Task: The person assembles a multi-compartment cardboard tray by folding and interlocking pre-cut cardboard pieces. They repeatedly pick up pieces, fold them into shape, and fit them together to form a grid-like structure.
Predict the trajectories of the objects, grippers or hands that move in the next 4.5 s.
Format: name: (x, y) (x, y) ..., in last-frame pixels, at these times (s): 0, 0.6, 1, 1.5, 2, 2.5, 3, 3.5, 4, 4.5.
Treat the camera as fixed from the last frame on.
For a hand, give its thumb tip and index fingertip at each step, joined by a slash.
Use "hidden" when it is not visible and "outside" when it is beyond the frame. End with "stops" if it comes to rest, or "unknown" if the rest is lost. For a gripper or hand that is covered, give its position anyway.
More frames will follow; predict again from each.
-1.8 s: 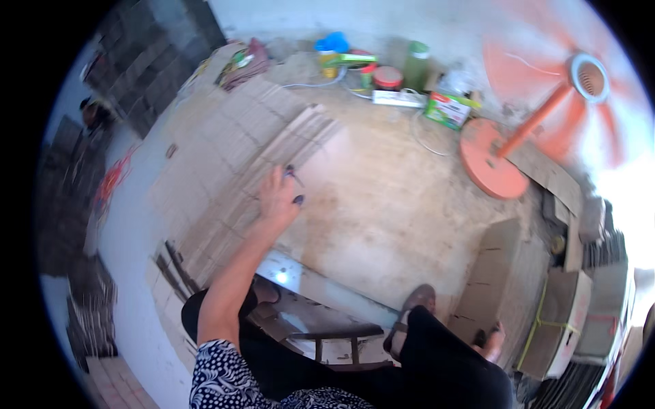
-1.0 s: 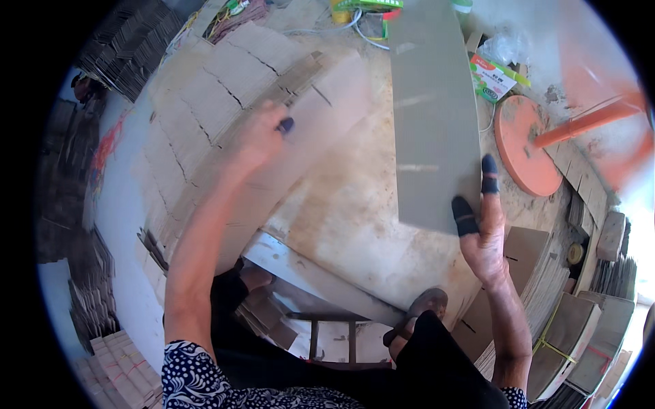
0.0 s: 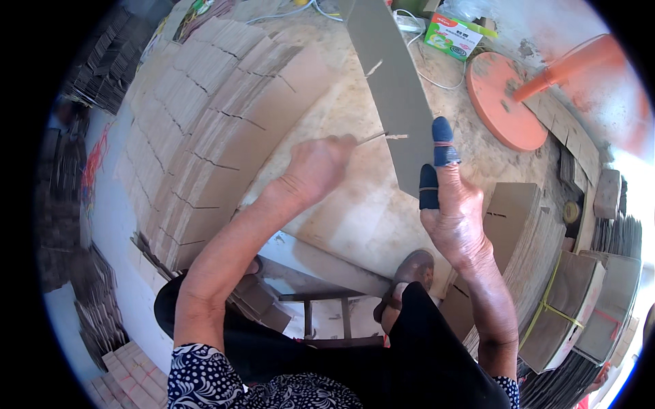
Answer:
short slotted cardboard strip: (394, 97) (364, 115) (366, 114) (331, 88) (414, 120) (391, 134) (383, 143) (392, 142) (390, 157) (447, 97)
long slotted cardboard strip: (281, 184) (277, 211) (295, 204) (283, 251) (327, 262) (321, 233) (315, 241) (345, 257) (340, 263) (387, 219)
long slotted cardboard strip: hidden (249, 142) (257, 128) (265, 166) (295, 170) (298, 189) (306, 202) (323, 231) (333, 229) (362, 183)
long slotted cardboard strip: hidden hidden hidden hidden (248, 150) (248, 150) (246, 138) (285, 183) (287, 173) (308, 136)
left hand: (330, 162)/(338, 154) (356, 166)/(354, 149) (259, 101)/(246, 94) (311, 132)/(312, 129) (351, 146)/(354, 145) (372, 162)/(379, 154) (237, 108)/(223, 107) (304, 157)/(311, 150) (337, 133)/(345, 126) (293, 300)/(298, 272)
right hand: (432, 203)/(438, 132) (418, 190)/(415, 152) (406, 155)/(396, 118) (418, 183)/(406, 105) (446, 219)/(449, 144) (423, 190)/(413, 144) (417, 182)/(409, 129) (440, 192)/(422, 137) (424, 191)/(409, 145) (473, 102)/(460, 76)

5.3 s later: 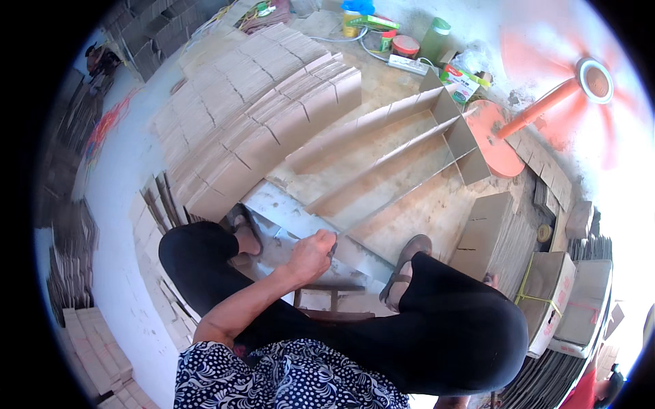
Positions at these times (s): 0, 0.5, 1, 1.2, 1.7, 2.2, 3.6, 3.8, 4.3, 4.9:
short slotted cardboard strip: (455, 128) (455, 128) (455, 128) (455, 128) (455, 128) (455, 128) (447, 136) (453, 135) (459, 143) (428, 156)
long slotted cardboard strip: (399, 199) (385, 210) (385, 210) (385, 210) (416, 197) (400, 209) (408, 202) (408, 203) (411, 207) (384, 222)
long slotted cardboard strip: (379, 169) (379, 169) (379, 169) (379, 169) (379, 169) (379, 169) (372, 176) (381, 173) (393, 174) (355, 182)
long slotted cardboard strip: (358, 128) (358, 128) (348, 139) (298, 178) (298, 178) (298, 178) (349, 144) (355, 140) (365, 145) (336, 172)
short slotted cardboard strip: (479, 245) (497, 234) (533, 215) (472, 173) (343, 193) (341, 198) (326, 198) (330, 199) (334, 197) (279, 216)
short slotted cardboard strip: hidden hidden (459, 248) (459, 248) (459, 248) (459, 248) (459, 248) (459, 248) (468, 252) (487, 204)
left hand: (323, 251)/(329, 246) (311, 186)/(302, 169) (269, 189)/(271, 179) (293, 222)/(293, 205) (325, 252)/(330, 245) (324, 252)/(330, 239) (283, 186)/(286, 177) (286, 182)/(288, 174) (358, 220)/(358, 202) (333, 257)/(335, 251)
right hand: (475, 299)/(497, 293) (493, 309)/(510, 304) (497, 279)/(508, 269) (477, 251)/(485, 236) (410, 243)/(397, 197) (390, 251)/(384, 206) (372, 252)/(361, 226) (370, 252)/(360, 233) (467, 273)/(493, 256) (499, 246)/(498, 243)

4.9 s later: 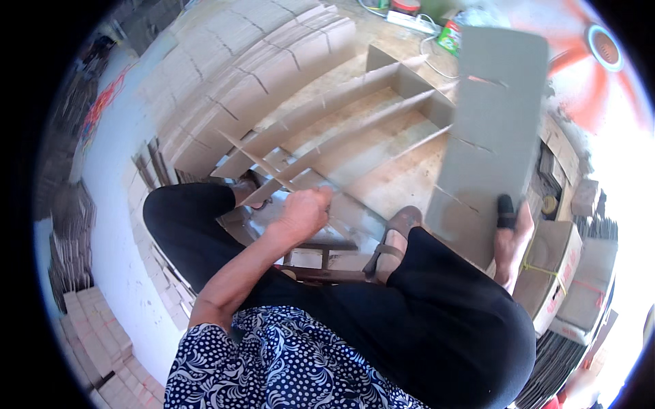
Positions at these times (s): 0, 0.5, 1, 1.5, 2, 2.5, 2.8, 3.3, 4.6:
short slotted cardboard strip: (422, 94) (430, 103) (439, 113) stops
long slotted cardboard strip: (374, 169) (358, 177) (354, 196) (347, 190) (347, 189) (362, 172) (374, 164) (376, 165) (369, 171)
long slotted cardboard strip: (348, 135) (331, 157) stops
short slotted cardboard strip: (489, 143) (406, 102) (340, 133) (317, 133) (307, 146) (302, 146) stops
short slotted cardboard strip: hidden (391, 160) (350, 106) (350, 106) (350, 106) (387, 111) (421, 91) (430, 64) (350, 108)
left hand: (318, 208)/(320, 201) (320, 210)/(322, 205) (324, 211)/(326, 205) (326, 213)/(330, 205) (331, 208)/(333, 200) (345, 190)/(346, 180) (349, 192)/(350, 183) (348, 191)/(351, 183) (355, 188)/(359, 181)
right hand: (503, 199)/(502, 197) (444, 112)/(445, 101) (391, 148)/(380, 111) (371, 140)/(349, 110) (351, 168)/(335, 154) (436, 149)/(438, 130) (454, 121)/(455, 121) (466, 107)/(469, 99) (412, 136)/(387, 106)

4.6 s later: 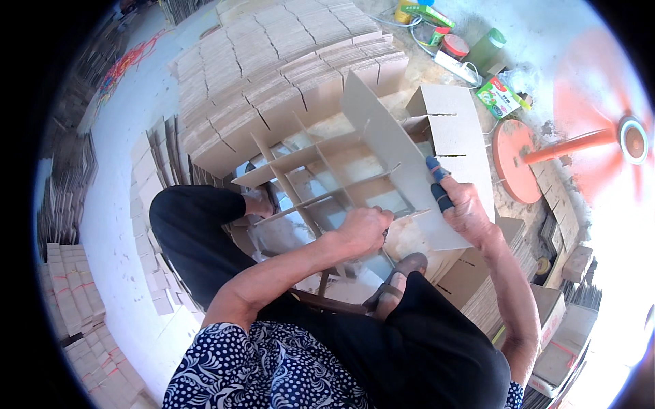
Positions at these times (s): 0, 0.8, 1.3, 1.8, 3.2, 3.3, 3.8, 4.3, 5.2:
long slotted cardboard strip: (394, 219) (424, 205) (425, 207) (416, 207) hidden hidden hidden hidden hidden
short slotted cardboard strip: (399, 164) (380, 167) (380, 167) (380, 167) hidden hidden hidden hidden hidden
short slotted cardboard strip: (458, 148) (451, 166) (454, 152) (445, 149) hidden hidden hidden hidden hidden
interlocked cardboard divider grid: hidden hidden hidden hidden (388, 190) (369, 156) (109, 211) (150, 155) (150, 155)
short slotted cardboard strip: (466, 274) (466, 274) (466, 274) (466, 274) (466, 274) (478, 267) (473, 251) (492, 178) (436, 67)
long slotted cardboard strip: hidden hidden hidden hidden hidden hidden (277, 121) (309, 108) (301, 111)
left hand: (376, 231)/(381, 224) (421, 221)/(419, 213) (420, 220)/(419, 216) (422, 219)/(422, 215) (317, 187)/(328, 183) (282, 163)/(296, 154) (112, 227)/(102, 218) (326, 99)/(333, 82) (341, 71)/(343, 69)
right hand: (444, 198)/(430, 165) (474, 170)/(486, 155) (486, 162)/(483, 135) (476, 168)/(465, 145) (447, 299)/(467, 289) (452, 305)/(470, 297) (473, 294)/(486, 286) (470, 252)/(478, 242) (443, 139)/(468, 95)

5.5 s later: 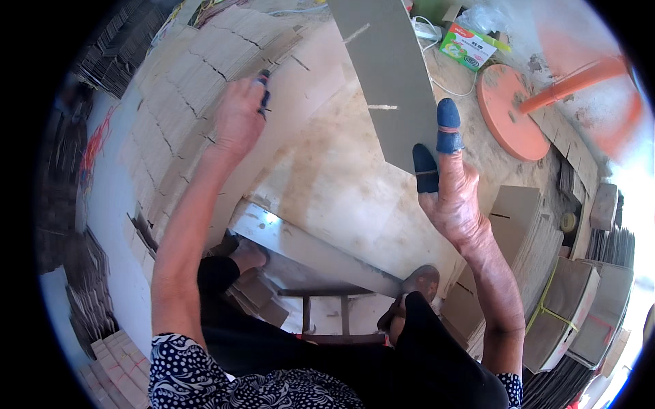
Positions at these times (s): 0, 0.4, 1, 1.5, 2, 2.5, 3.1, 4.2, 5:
short slotted cardboard strip: (387, 77) (400, 89) (409, 136) (408, 108) (404, 120) (407, 142) (404, 160) (402, 160) (468, 127)
long slotted cardboard strip: (271, 128) (271, 169) (314, 210) (308, 224) (314, 256) (320, 230) (312, 234) (334, 271) (396, 214)
long slotted cardboard strip: hidden hidden (263, 147) (258, 155) (291, 172) (302, 188) (302, 205) (332, 237) (359, 190)
long slotted cardboard strip: hidden hidden hidden hidden (251, 148) (251, 148) (248, 147) (293, 173) (321, 142)
left hand: (259, 102)/(266, 90) (322, 144)/(331, 137) (345, 120)/(338, 100) (287, 109)/(285, 104) (357, 140)/(361, 137) (382, 157)/(387, 151) (262, 116)/(251, 108) (353, 149)/(355, 144) (310, 285)/(308, 267)
right hand: (425, 173)/(445, 104) (432, 176)/(452, 119) (446, 194)/(450, 162) (441, 178)/(444, 123) (444, 202)/(447, 133) (436, 194)/(429, 149) (429, 195)/(425, 141) (429, 203)/(418, 161) (511, 254)/(524, 231)

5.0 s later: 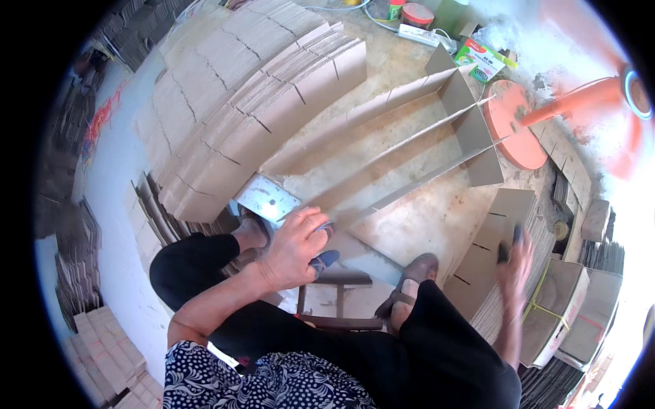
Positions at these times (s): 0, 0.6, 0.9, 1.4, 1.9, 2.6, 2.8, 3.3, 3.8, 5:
long slotted cardboard strip: (409, 192) (406, 204) (394, 215) (375, 217) (348, 231) (340, 236) (359, 236) (366, 244) (396, 211) (399, 224)
long slotted cardboard strip: (389, 158) (389, 158) (389, 158) (389, 158) (389, 158) (389, 158) (389, 158) (371, 168) (378, 162) (366, 181)
long slotted cardboard strip: (353, 121) (353, 121) (353, 121) (353, 121) (353, 121) (353, 121) (353, 121) (353, 121) (351, 123) (335, 136)
short slotted cardboard strip: (486, 251) (496, 250) (521, 215) (434, 147) (373, 193) (357, 194) (351, 183) (344, 184) (335, 181) (321, 194)
short slotted cardboard strip: hidden hidden hidden (384, 130) (422, 151) stops
left hand: (321, 254)/(323, 234) (349, 243)/(353, 232) (323, 257)/(327, 249) (316, 254)/(321, 246) (321, 249)/(324, 238) (318, 251)/(325, 242) (319, 242)/(321, 228) (302, 219)/(304, 208) (279, 173)/(281, 166) (267, 182)/(264, 167)
right hand: (508, 246)/(520, 224) (485, 301)/(506, 287) (495, 284)/(503, 273) (472, 179)/(469, 182) (418, 246)/(426, 208) (391, 249)/(391, 212) (389, 253)/(389, 220) (391, 261)/(385, 220) (390, 257)/(377, 215) (382, 257)/(363, 226)

